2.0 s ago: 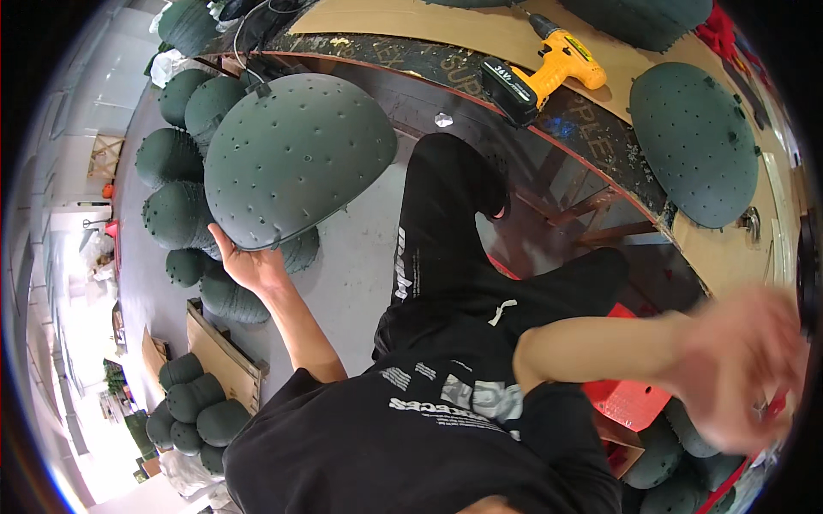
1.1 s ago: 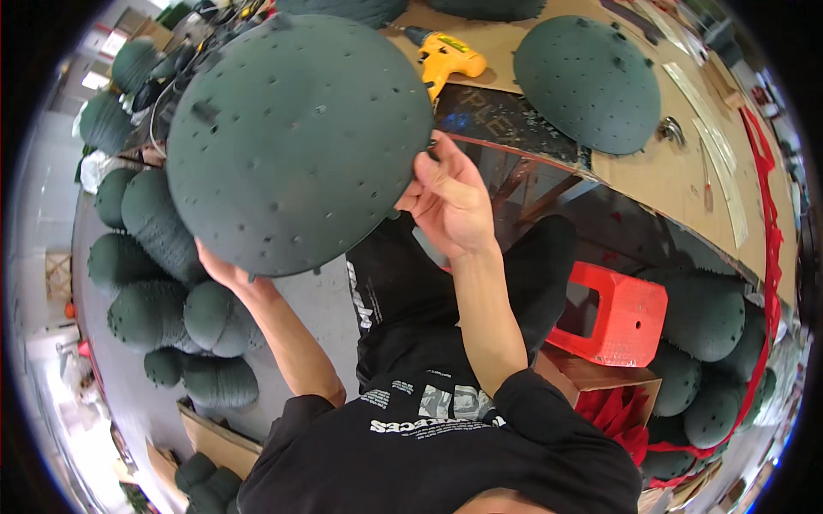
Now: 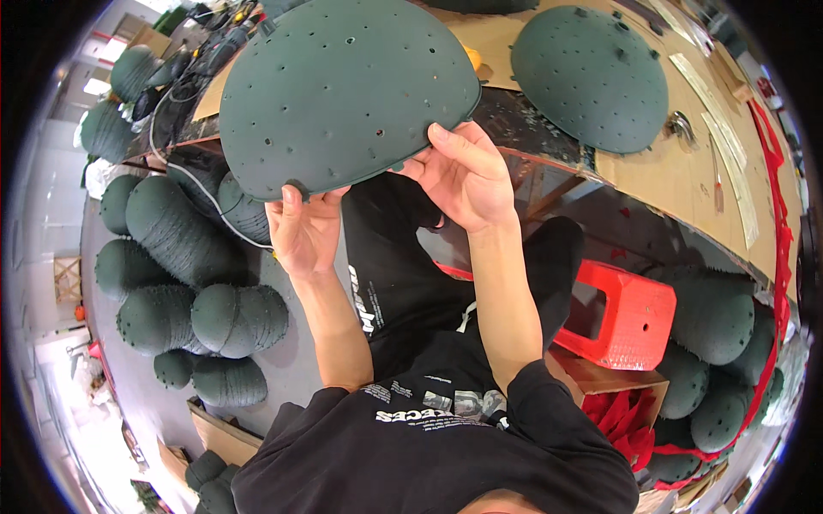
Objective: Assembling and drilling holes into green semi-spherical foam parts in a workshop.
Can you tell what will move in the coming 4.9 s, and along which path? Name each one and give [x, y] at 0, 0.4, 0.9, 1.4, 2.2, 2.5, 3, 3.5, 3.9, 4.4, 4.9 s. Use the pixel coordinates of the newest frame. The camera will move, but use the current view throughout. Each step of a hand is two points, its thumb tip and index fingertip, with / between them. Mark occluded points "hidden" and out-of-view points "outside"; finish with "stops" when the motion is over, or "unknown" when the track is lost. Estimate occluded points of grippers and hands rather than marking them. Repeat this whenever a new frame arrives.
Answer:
green perforated dome shell: [347, 95] [274, 127] [289, 132] [284, 136] [294, 129] [303, 127] [316, 120] [301, 128] [300, 130] [306, 148] [310, 144]
left hand: [287, 195]/[284, 158] [247, 232]/[241, 197] [258, 226]/[253, 193] [262, 225]/[255, 195] [260, 227]/[259, 209] [261, 228]/[262, 221] [270, 226]/[269, 219] [262, 233]/[264, 229] [252, 225]/[258, 208] [248, 240]/[264, 178] [268, 217]/[275, 175]
right hand: [443, 126]/[410, 109] [350, 132]/[325, 109] [342, 133]/[314, 118] [337, 136]/[312, 115] [345, 169]/[329, 138] [349, 172]/[340, 125] [358, 160]/[335, 119] [342, 174]/[339, 142] [371, 172]/[357, 141] [360, 165]/[350, 133] [271, 205]/[255, 182]

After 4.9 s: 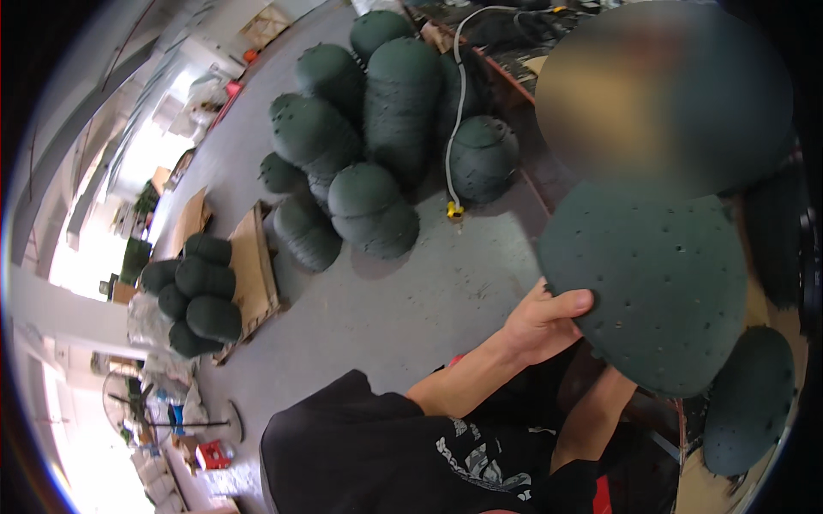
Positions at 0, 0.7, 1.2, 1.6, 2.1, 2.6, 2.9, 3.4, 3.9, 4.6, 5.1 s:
green perforated dome shell: [647, 283] [654, 266] [677, 288] [656, 269] [654, 269] [651, 266] [652, 265] [650, 262] [649, 265] [648, 257] [637, 239]
yellow cordless drill: [732, 319] [732, 319] [732, 319] [732, 319] [732, 319] [732, 319] [732, 319] [732, 319] [732, 319] [732, 319] [716, 295]
left hand: [584, 298]/[606, 261] [563, 277]/[595, 275] [611, 299]/[620, 301] [610, 306]/[616, 283] [609, 301]/[616, 270] [606, 302]/[613, 273] [607, 302]/[613, 275] [607, 298]/[614, 270] [613, 303]/[617, 270] [617, 318]/[624, 298] [609, 295]/[612, 260]
right hand: [564, 252]/[575, 223] [600, 304]/[613, 283] [644, 381]/[645, 356] [649, 342]/[635, 344] [652, 338]/[642, 324] [636, 338]/[637, 318] [633, 339]/[637, 324] [627, 325]/[632, 320] [649, 322]/[643, 316] [635, 317]/[633, 313] [707, 300]/[701, 314]

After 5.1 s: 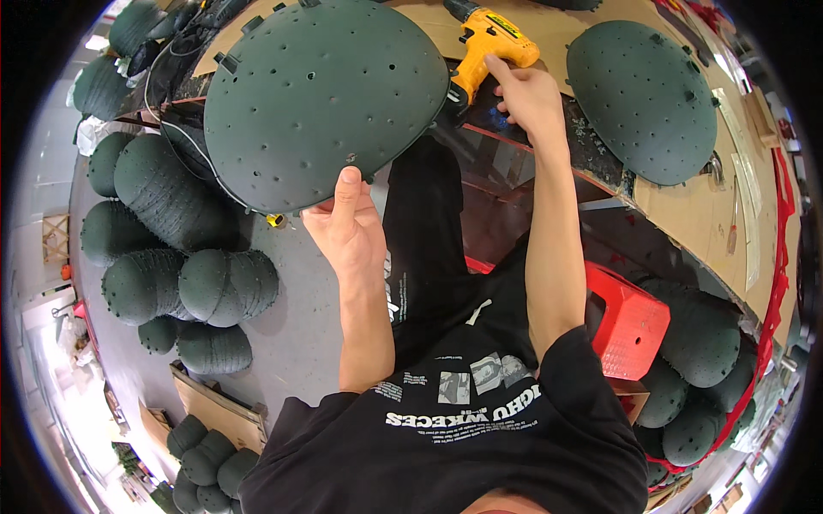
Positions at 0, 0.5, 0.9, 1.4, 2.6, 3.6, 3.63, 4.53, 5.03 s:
green perforated dome shell: [324, 103] [313, 117] [311, 118] [317, 117] [320, 105] [275, 134] [273, 133] [278, 128] [378, 167]
yellow cordless drill: [486, 49] [529, 69] [567, 243] [539, 326] [543, 328] outside outside [510, 5] [510, 5]
left hand: [351, 171]/[327, 143] [354, 169]/[335, 144] [346, 166]/[337, 143] [382, 160]/[373, 142] [384, 165]/[370, 138] [292, 207]/[262, 180] [292, 207]/[262, 180] [316, 231]/[270, 197] [307, 309]/[272, 258]
right hand: [490, 62]/[505, 79] [509, 76]/[523, 73] [528, 251]/[536, 204] [517, 348]/[521, 323] [541, 323]/[547, 283] outside outside [541, 99]/[541, 84] [613, 223]/[563, 194]

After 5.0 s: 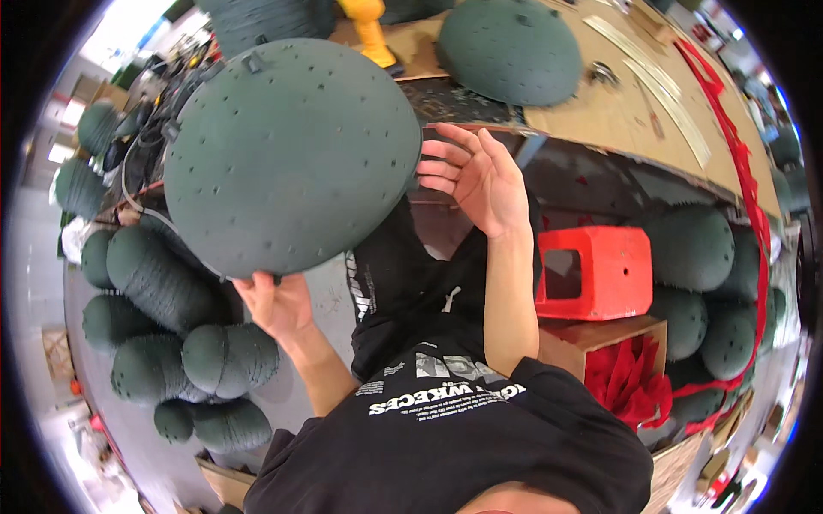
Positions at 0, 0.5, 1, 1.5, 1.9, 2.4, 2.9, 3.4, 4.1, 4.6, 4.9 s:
green perforated dome shell: [292, 157] [552, 260] [602, 278] [625, 282] [612, 289] [606, 303] [607, 304] [609, 292] [595, 286] [590, 279] [584, 268]
left hand: [263, 278]/[233, 243] [426, 281]/[447, 249] [540, 239]/[559, 237] [579, 237]/[595, 239] [565, 252]/[582, 255] [567, 273]/[585, 276] [577, 282]/[588, 277] [565, 250]/[574, 252] [537, 224]/[548, 229] [521, 214]/[535, 221] [526, 203]/[538, 207]
right hand: [484, 129]/[438, 131] [646, 297]/[634, 283] [634, 356]/[632, 335] [632, 352]/[635, 327] [621, 371]/[623, 339] [617, 390]/[619, 359] [620, 384]/[622, 356] [605, 341]/[608, 326] [592, 321]/[596, 312] [624, 338]/[614, 321] [605, 320]/[589, 307]

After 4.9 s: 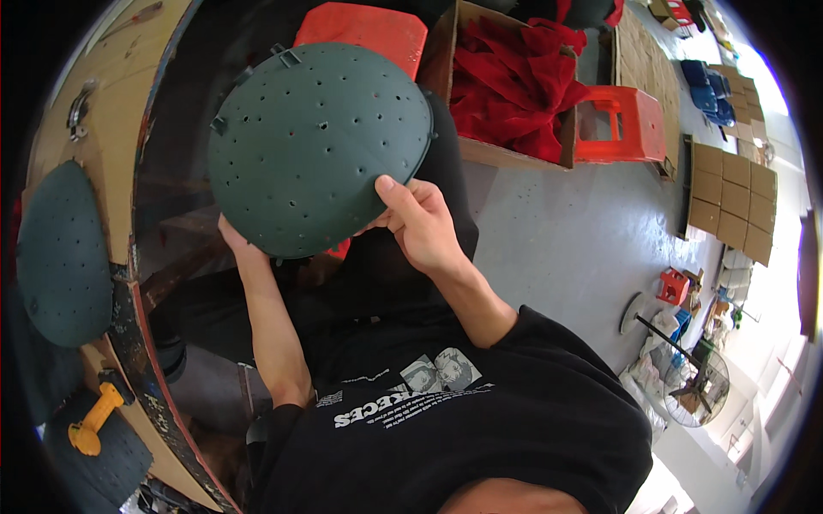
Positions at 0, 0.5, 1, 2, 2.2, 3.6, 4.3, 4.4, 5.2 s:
green perforated dome shell: [318, 146] [326, 153] [311, 157] [302, 204] [298, 213] [294, 289] [314, 288] [319, 279] [395, 98]
left hand: [233, 197]/[241, 175] [250, 192]/[255, 176] [264, 171]/[270, 156] [239, 203]/[244, 188] [229, 212]/[233, 197] unknown
right hand: [389, 176]/[359, 199] [358, 211]/[346, 209] [435, 156]/[373, 164] [371, 227]/[359, 210] [352, 261]/[341, 236] [431, 324]/[392, 307] [386, 288]/[350, 225] [384, 262]/[359, 199] [508, 101]/[501, 84]

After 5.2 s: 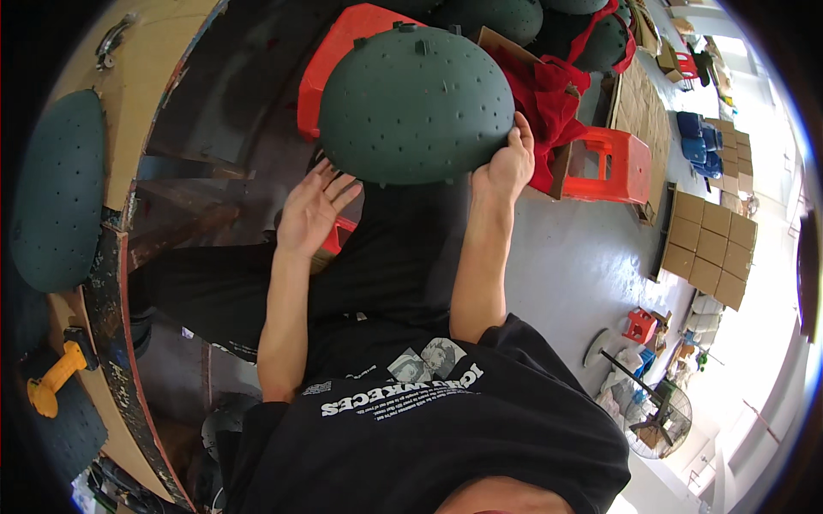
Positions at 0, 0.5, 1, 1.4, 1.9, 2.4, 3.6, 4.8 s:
green perforated dome shell: [415, 105] [392, 108] [388, 112] [390, 111] [392, 103] [392, 104] [382, 107] [374, 109]
left hand: [311, 170]/[332, 154] [356, 175]/[374, 162] [374, 184]/[390, 163] [392, 199]/[391, 149] [422, 188]/[414, 149] [443, 193]/[436, 154] [296, 150]/[341, 116] [321, 144]/[323, 122]
right hand: [518, 127]/[514, 111] [503, 131]/[495, 117] [499, 131]/[491, 116] [499, 131]/[490, 116] [498, 132]/[492, 114] [497, 129]/[484, 113] [477, 141]/[492, 125] [465, 145]/[473, 123]

